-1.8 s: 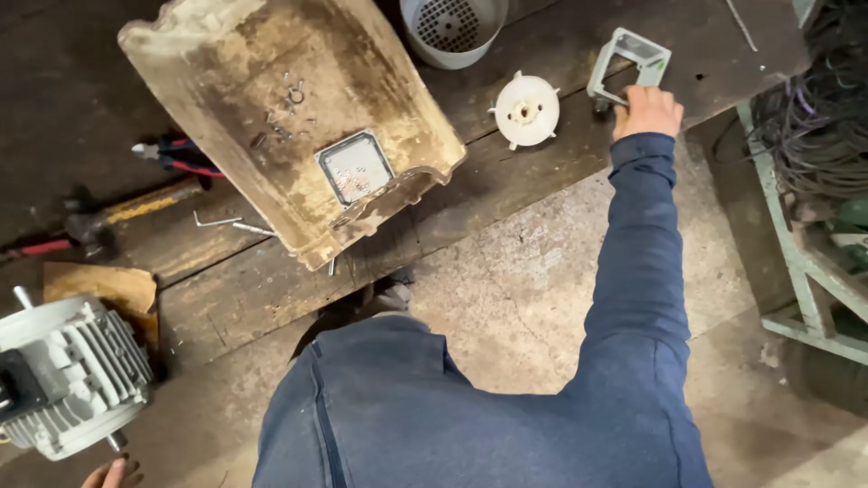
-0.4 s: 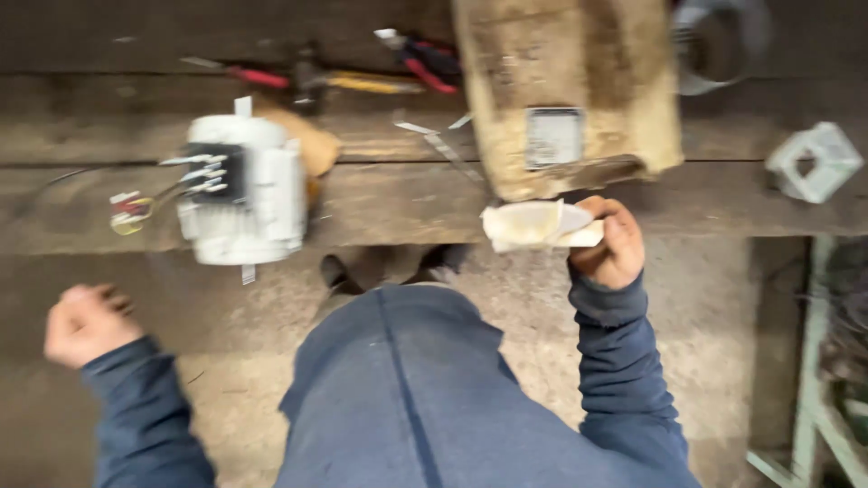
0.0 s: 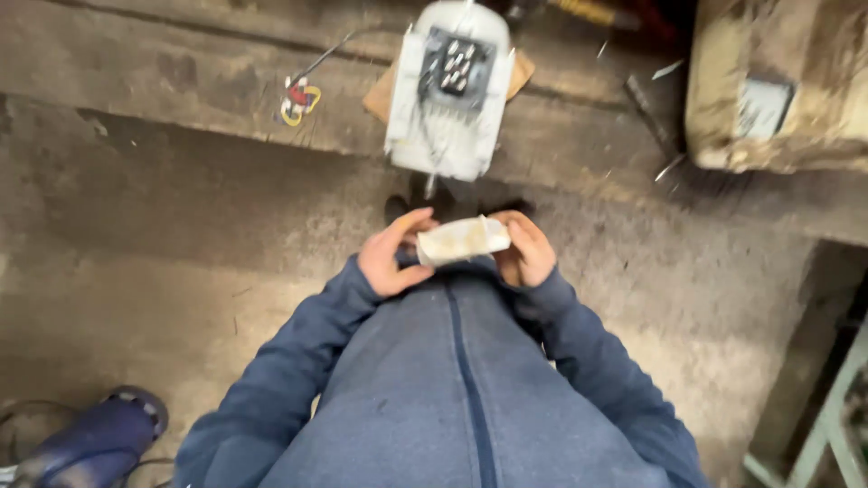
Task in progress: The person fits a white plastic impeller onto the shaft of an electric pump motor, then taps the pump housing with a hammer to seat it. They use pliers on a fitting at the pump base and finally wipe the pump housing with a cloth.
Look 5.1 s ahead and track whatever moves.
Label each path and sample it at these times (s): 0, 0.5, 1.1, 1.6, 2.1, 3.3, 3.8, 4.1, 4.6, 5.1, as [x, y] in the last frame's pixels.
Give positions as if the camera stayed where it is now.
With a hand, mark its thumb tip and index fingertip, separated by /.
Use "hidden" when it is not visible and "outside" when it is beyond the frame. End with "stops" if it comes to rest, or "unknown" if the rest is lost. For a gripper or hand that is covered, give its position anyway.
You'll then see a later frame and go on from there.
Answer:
white plastic impeller: [462, 240] [414, 234] [529, 236] [492, 235] [469, 239] [422, 227] [418, 233] [423, 234] [427, 211] [432, 198]
left hand: [426, 266]/[423, 212] [402, 254]/[405, 222] [426, 196]/[450, 205] [439, 199]/[443, 208] [426, 200]/[435, 205] [387, 226]/[392, 214] [387, 234]/[391, 224] [391, 235]/[394, 224] [401, 214]/[403, 192] [406, 197]/[406, 170]
right hand: [516, 223]/[497, 219] [437, 251]/[444, 219] [538, 258]/[545, 246] [501, 256]/[513, 246] [488, 254]/[494, 242] [435, 250]/[444, 229] [448, 253]/[442, 238] [453, 256]/[446, 240] [451, 229]/[450, 213] [455, 209]/[455, 193]

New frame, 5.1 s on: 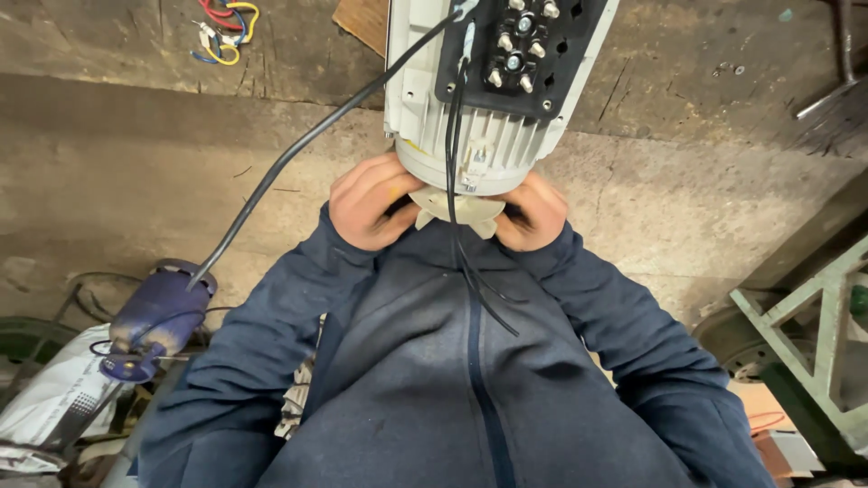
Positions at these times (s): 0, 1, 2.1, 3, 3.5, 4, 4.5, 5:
white plastic impeller: [457, 207] [447, 201] [460, 187] [477, 167] [498, 143] [460, 179] [457, 190] [468, 175]
left hand: [420, 200]/[418, 173] [384, 183]/[368, 136] [426, 171]/[420, 194] [406, 143]/[408, 148] [411, 136]/[415, 137] [423, 189]/[430, 151] [410, 188]/[423, 153] [424, 175]/[426, 141]
right hand: [487, 201]/[488, 185] [506, 197]/[544, 161] [490, 172]/[564, 129] [534, 172]/[573, 110] [583, 134]/[604, 93] [527, 175]/[596, 155] [514, 189]/[541, 137] [526, 177]/[568, 125]

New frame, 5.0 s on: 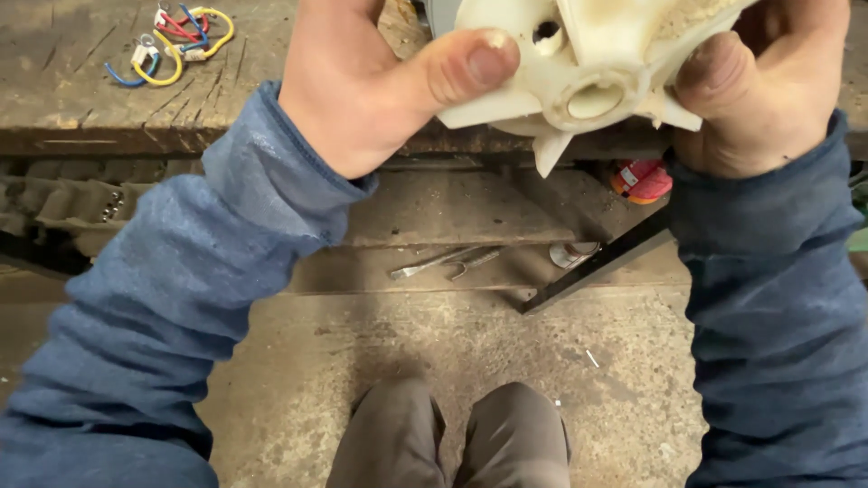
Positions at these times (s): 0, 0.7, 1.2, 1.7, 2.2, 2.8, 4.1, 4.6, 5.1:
white plastic impeller: [586, 65] [600, 42] [599, 47] [600, 29] [592, 45] outside stops
ball-peen hammer with yellow handle: outside outside outside outside outside outside outside [798, 345] [816, 293]
left hand: [488, 73]/[477, 6] [495, 157]/outside [499, 147]/outside [507, 130]/outside [494, 142]/outside [455, 22]/outside outside outside outside
right hand: [705, 81]/outside [666, 157]/outside [691, 145]/outside [671, 115]/outside [661, 146]/outside outside outside [859, 356]/[858, 256] outside

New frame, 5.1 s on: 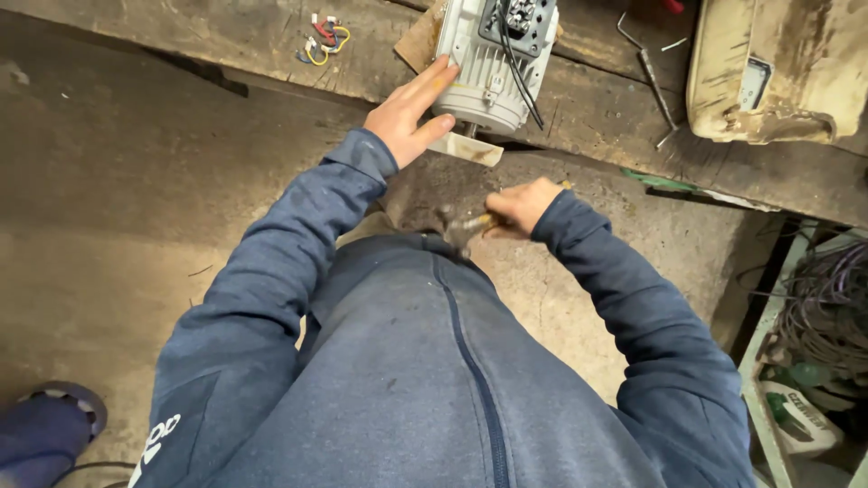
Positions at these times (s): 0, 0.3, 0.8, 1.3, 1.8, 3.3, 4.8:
ball-peen hammer with yellow handle: [488, 220] [493, 221] [499, 195] [501, 190] [488, 221] [491, 219] [496, 213]
left hand: [449, 124]/[452, 67] [449, 126]/[453, 66] [450, 129]/[455, 65] [452, 151]/[455, 63] [451, 151]/[452, 64] [451, 148]/[451, 63] [451, 144]/[451, 58]
right hand: [488, 233]/[505, 208] [489, 235]/[506, 209] [494, 217]/[514, 191] [495, 207]/[517, 188] [483, 232]/[499, 209] [490, 230]/[508, 206] [496, 225]/[514, 200]

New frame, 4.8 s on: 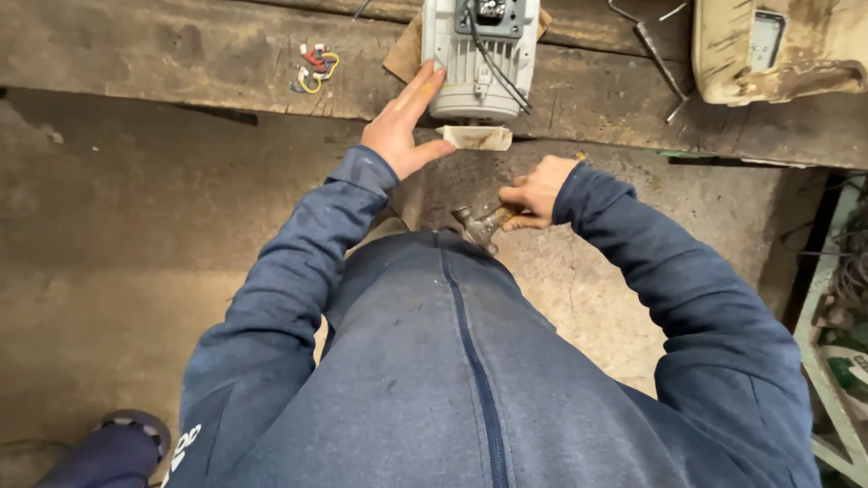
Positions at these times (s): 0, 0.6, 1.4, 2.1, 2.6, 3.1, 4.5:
ball-peen hammer with yellow handle: [506, 211] [506, 174] [512, 185] [516, 163] [519, 205] [526, 188] [514, 231]
left hand: [450, 151]/[438, 68] [451, 146]/[440, 65] [452, 144]/[440, 64] [452, 139]/[444, 61] stops
right hand: [506, 224]/[522, 196] [501, 195]/[515, 172] [510, 203]/[524, 179] [513, 182]/[531, 158] [523, 212]/[535, 184] [519, 199]/[534, 173] [500, 242]/[520, 231]

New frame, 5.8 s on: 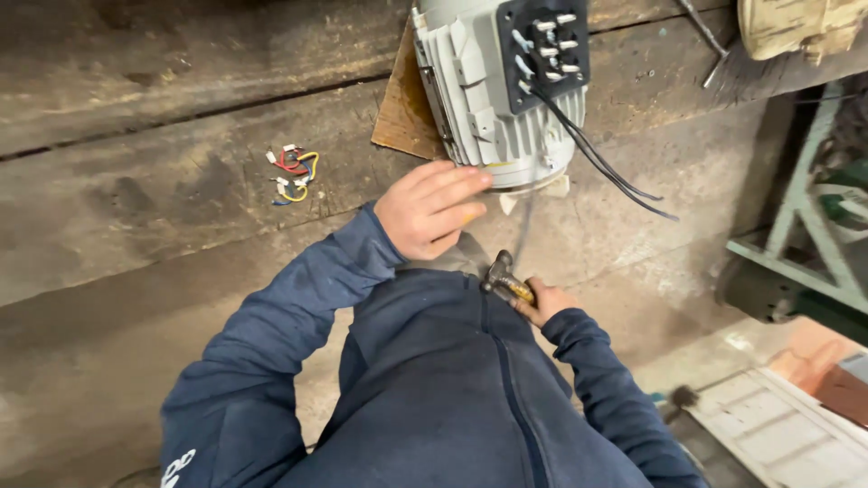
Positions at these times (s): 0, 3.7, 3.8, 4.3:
ball-peen hammer with yellow handle: [521, 290] [461, 265] [470, 272] [489, 264]
left hand: [457, 219]/[478, 202] [553, 189]/[538, 160] [564, 191]/[543, 161] [568, 190]/[541, 148]
right hand: [513, 302]/[528, 286] [471, 255]/[446, 246] [481, 265]/[458, 253] [499, 257]/[481, 248]

